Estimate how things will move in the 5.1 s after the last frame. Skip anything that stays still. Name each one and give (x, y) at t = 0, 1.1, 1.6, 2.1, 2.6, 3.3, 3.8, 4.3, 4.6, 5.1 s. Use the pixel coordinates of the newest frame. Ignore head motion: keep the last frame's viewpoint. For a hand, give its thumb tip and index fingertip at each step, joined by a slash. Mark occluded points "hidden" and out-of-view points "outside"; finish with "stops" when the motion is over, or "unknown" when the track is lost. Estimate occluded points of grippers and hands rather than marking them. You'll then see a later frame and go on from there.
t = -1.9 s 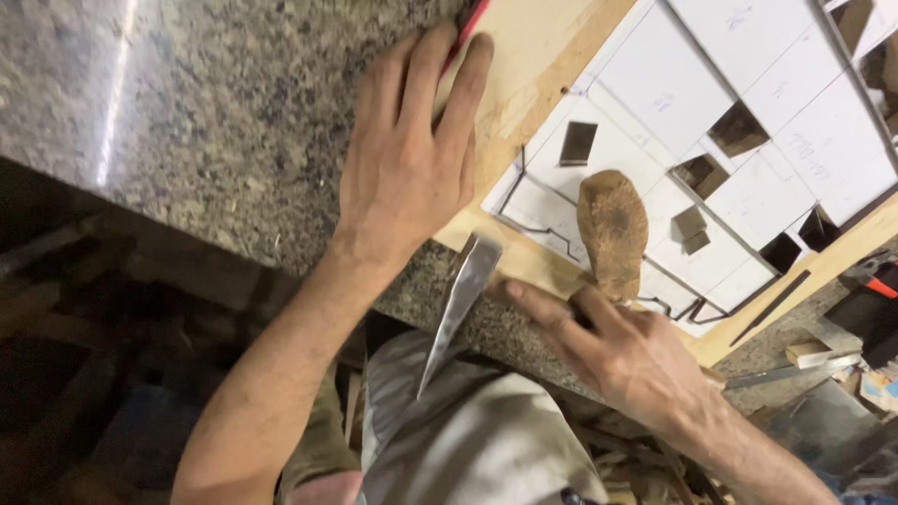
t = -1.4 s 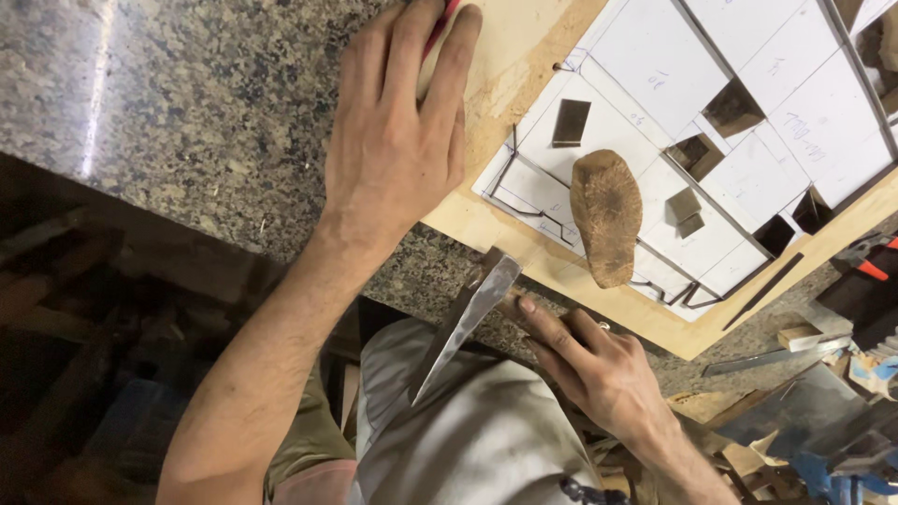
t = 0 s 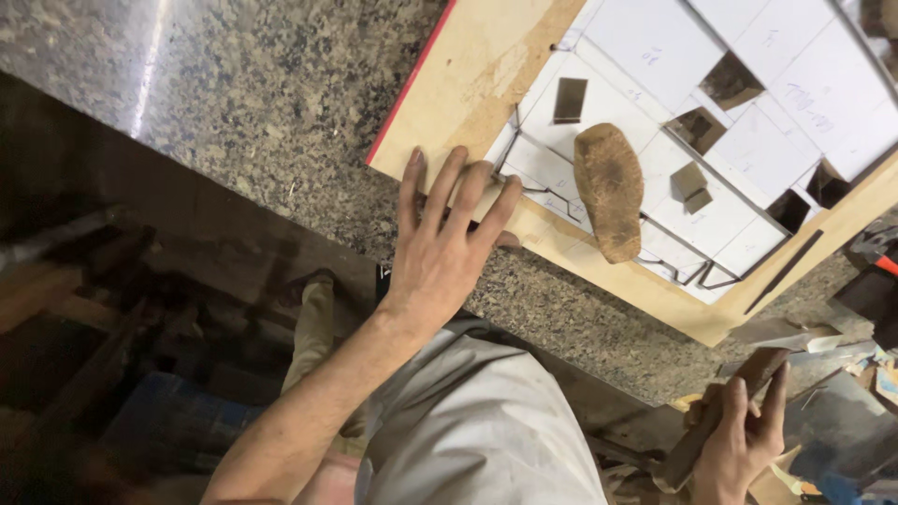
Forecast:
metal hammer with wooden handle: (716, 421) outside stops
worn wooden mallet block: (609, 191) (609, 191) (693, 330) (678, 359) (639, 367) (626, 352) (613, 344) (646, 369) (617, 322) (605, 342)
small dark steel rule piece: (570, 100) (570, 100) (570, 100) (570, 100) (570, 100) (570, 100) (570, 100) (570, 100) (570, 100) (554, 129)
bent steel rule piece: (692, 187) (692, 187) (692, 187) (692, 187) (700, 196) (598, 223) (596, 232) (613, 237) stops
left hand: (512, 240)/(511, 185) (494, 166)/(499, 128) (536, 115)/(566, 95) (562, 147)/(607, 116) (663, 173)/(677, 167) (549, 209)/(558, 202) (552, 210)/(544, 205) (523, 120)/(560, 109) (527, 95)/(571, 82) (539, 125)/(576, 107)
right hand: (736, 385)/(781, 366) (599, 278)/(666, 234) (683, 363)/(646, 352) (649, 381)/(648, 357) (614, 399)/(591, 370) (609, 386)/(591, 359) (600, 376)/(589, 348) (557, 344)/(612, 341) (530, 314)/(588, 301) (539, 350)/(593, 346)

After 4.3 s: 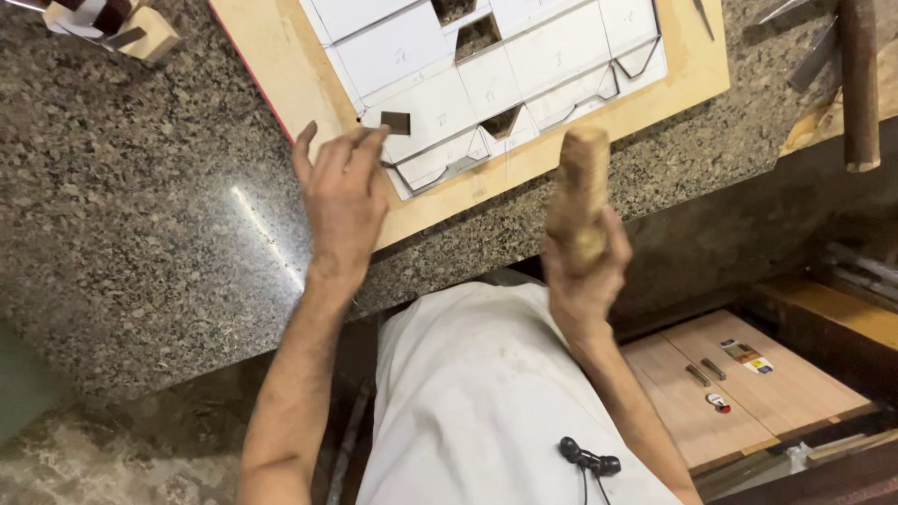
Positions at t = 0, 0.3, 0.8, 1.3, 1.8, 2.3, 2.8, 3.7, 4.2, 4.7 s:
worn wooden mallet block: (579, 196) (524, 194) (565, 199) (551, 197) (558, 172) (584, 134) (565, 123) (498, 121) (482, 134) (516, 98)
small dark steel rule piece: (396, 123) (396, 123) (398, 134) (431, 141) (431, 134) (435, 162) (448, 151) (451, 146) (457, 162) (447, 141)
left hand: (382, 151)/(385, 127) (367, 140)/(372, 111) (394, 140)/(392, 113) (440, 151)/(436, 123) (432, 152)/(426, 127) (435, 180)/(427, 164) (456, 172)/(445, 169) (461, 166)/(442, 170) (457, 170)/(439, 174) (467, 167)/(428, 176)
right hand: (542, 230)/(571, 192) (508, 231)/(510, 196) (555, 238)/(585, 199) (551, 228)/(577, 188) (560, 205)/(579, 158) (608, 164)/(605, 110) (594, 151)/(576, 106) (532, 155)/(509, 116) (514, 158)/(490, 130) (526, 144)/(509, 117)

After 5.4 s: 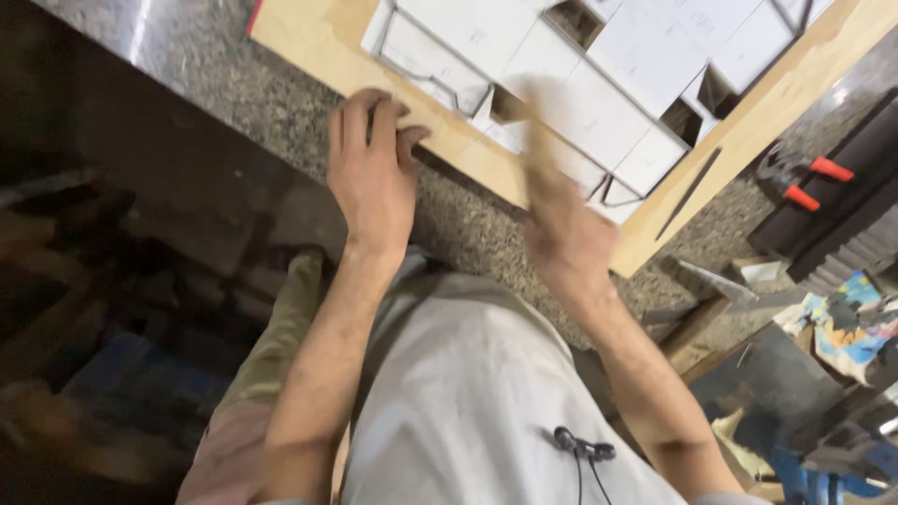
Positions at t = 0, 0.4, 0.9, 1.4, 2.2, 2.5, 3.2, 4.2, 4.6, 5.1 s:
worn wooden mallet block: (544, 157) (508, 173) (554, 205) (791, 252) (885, 120) stops
flat grey steel strip: hidden hidden hidden hidden (710, 113) (746, 100) (764, 100) (740, 85) (778, 77) (778, 98)
left hand: (408, 147)/(396, 124) (405, 139)/(394, 123) (450, 144)/(424, 117) (498, 150)/(493, 133) (486, 155)/(486, 128) (473, 136)/(480, 110) outside outside outside outside
right hand: (531, 212)/(531, 181) (517, 228)/(530, 184) (560, 257)/(583, 221) (807, 290)/(833, 271) (743, 133)/(754, 136) (777, 115)/(779, 115) (747, 98)/(771, 63) (759, 83)/(759, 58) (770, 84)/(788, 36) (651, 131)/(668, 93)

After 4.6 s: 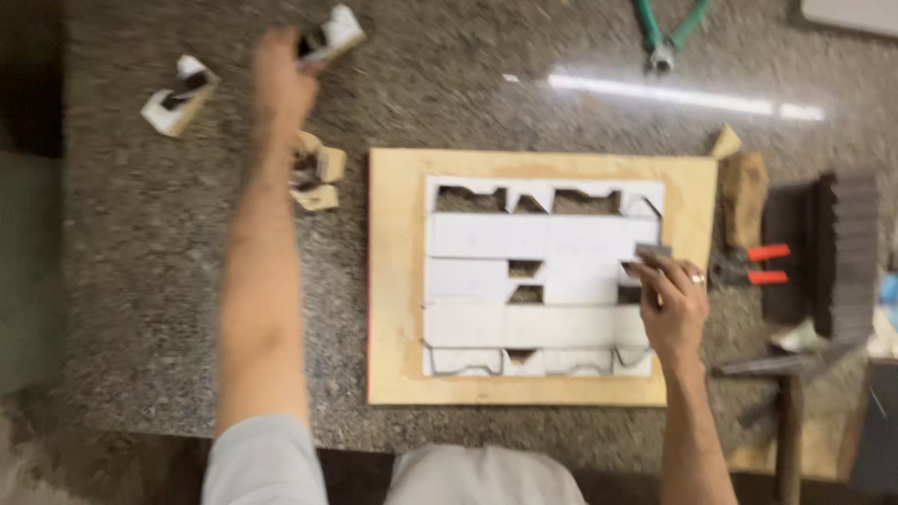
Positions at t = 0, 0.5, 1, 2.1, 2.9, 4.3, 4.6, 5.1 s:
white-topped wooden cutout piece: (330, 39) (491, 289) (508, 335) (503, 331) (550, 292) (604, 201) (621, 186) (610, 209)
small dark steel rule piece: hidden (452, 294) (474, 334) (469, 337) (466, 327) stops
dark rectangular steel rule piece: hidden (468, 297) (489, 338) (490, 355) stops
left hand: (316, 62)/(298, 30) (457, 308)/(475, 272) (488, 362)/(492, 320) (463, 355)/(472, 327) (462, 324)/(465, 302) (544, 249)/(551, 234) (599, 210)/(602, 191) (517, 264)/(521, 251)
right hand: (644, 278)/(631, 261) (599, 351)/(590, 336) (511, 374)/(519, 336) (501, 356)/(502, 316) (563, 316)/(585, 284) (630, 212)/(632, 181) (624, 214)/(638, 188) (729, 219)/(771, 198)

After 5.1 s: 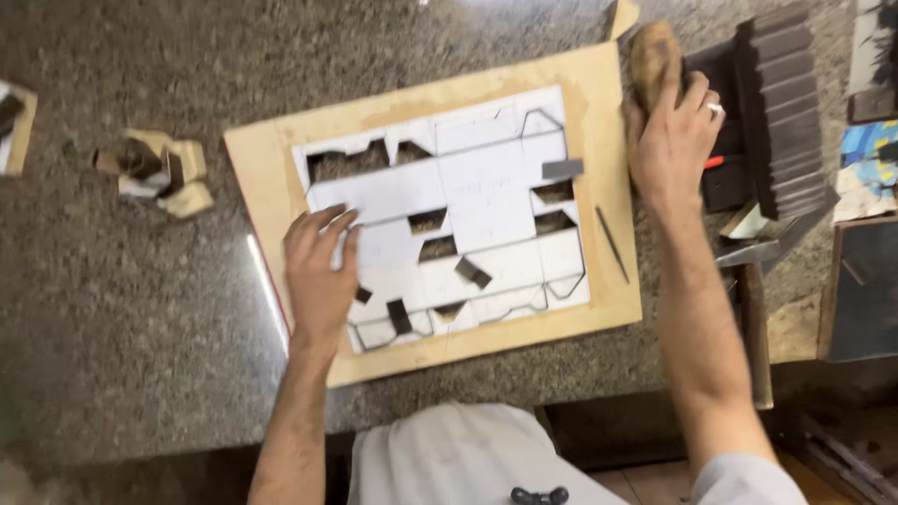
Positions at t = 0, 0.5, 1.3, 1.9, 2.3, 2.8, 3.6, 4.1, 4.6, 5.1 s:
worn wooden mallet block: (655, 77) (593, 193) (546, 311) (504, 273) (517, 266) (533, 180) (508, 124) (466, 153) (509, 168) (559, 273)
dark rectangular steel rule piece: (398, 317) (398, 317) (387, 295) (450, 126) (460, 121) (460, 120) (451, 124) (449, 139) (446, 157) (446, 157)
left hand: (355, 227)/(355, 210) (400, 321)/(368, 310) (386, 305)/(381, 288) (439, 130)/(435, 119) (450, 124)/(448, 116) (450, 124)/(450, 118) (440, 122)/(444, 117) (392, 141)/(372, 92) (282, 248)/(277, 235) (405, 285)/(406, 267)
right hand: (633, 108)/(676, 69) (612, 228)/(605, 209) (549, 336)/(553, 309) (509, 298)/(512, 275) (513, 282)/(526, 260) (506, 217)/(549, 176) (476, 163)/(510, 122) (468, 207)/(461, 162) (465, 217)/(496, 197) (559, 313)/(573, 285)

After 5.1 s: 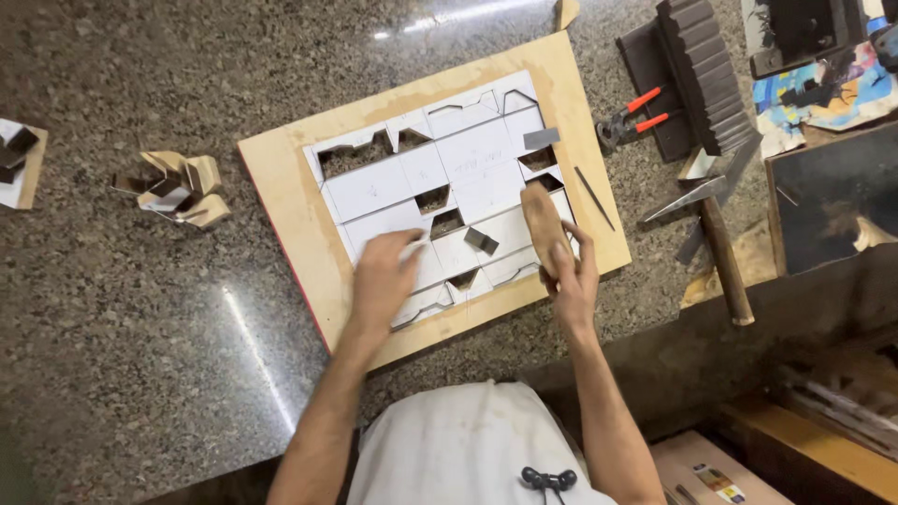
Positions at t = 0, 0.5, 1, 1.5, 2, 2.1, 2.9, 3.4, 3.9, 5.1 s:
worn wooden mallet block: (546, 231) (535, 252) (539, 249) (560, 231) (554, 150) (556, 147) (497, 109) (500, 88) (506, 100) (520, 166)
bent steel rule piece: (481, 241) (468, 229) (475, 105) (485, 100) (482, 92) (481, 97) (470, 100) (473, 94) (470, 109) (478, 118)
left hand: (421, 251)/(419, 236) (462, 236)/(463, 229) (464, 116)/(465, 107) (470, 102)/(472, 100) (464, 101)/(471, 97) (462, 103)/(471, 99) (451, 99)/(458, 90) (444, 109)/(457, 95) (452, 110)/(451, 80) (349, 289)/(344, 274)
right hand: (558, 245)/(562, 225) (536, 280)/(563, 255) (537, 275)/(566, 242) (580, 243)/(575, 232) (557, 173)/(571, 141) (550, 174)/(570, 140) (495, 144)/(513, 108) (501, 127)/(514, 87) (499, 132)/(526, 87) (520, 204)/(543, 162)

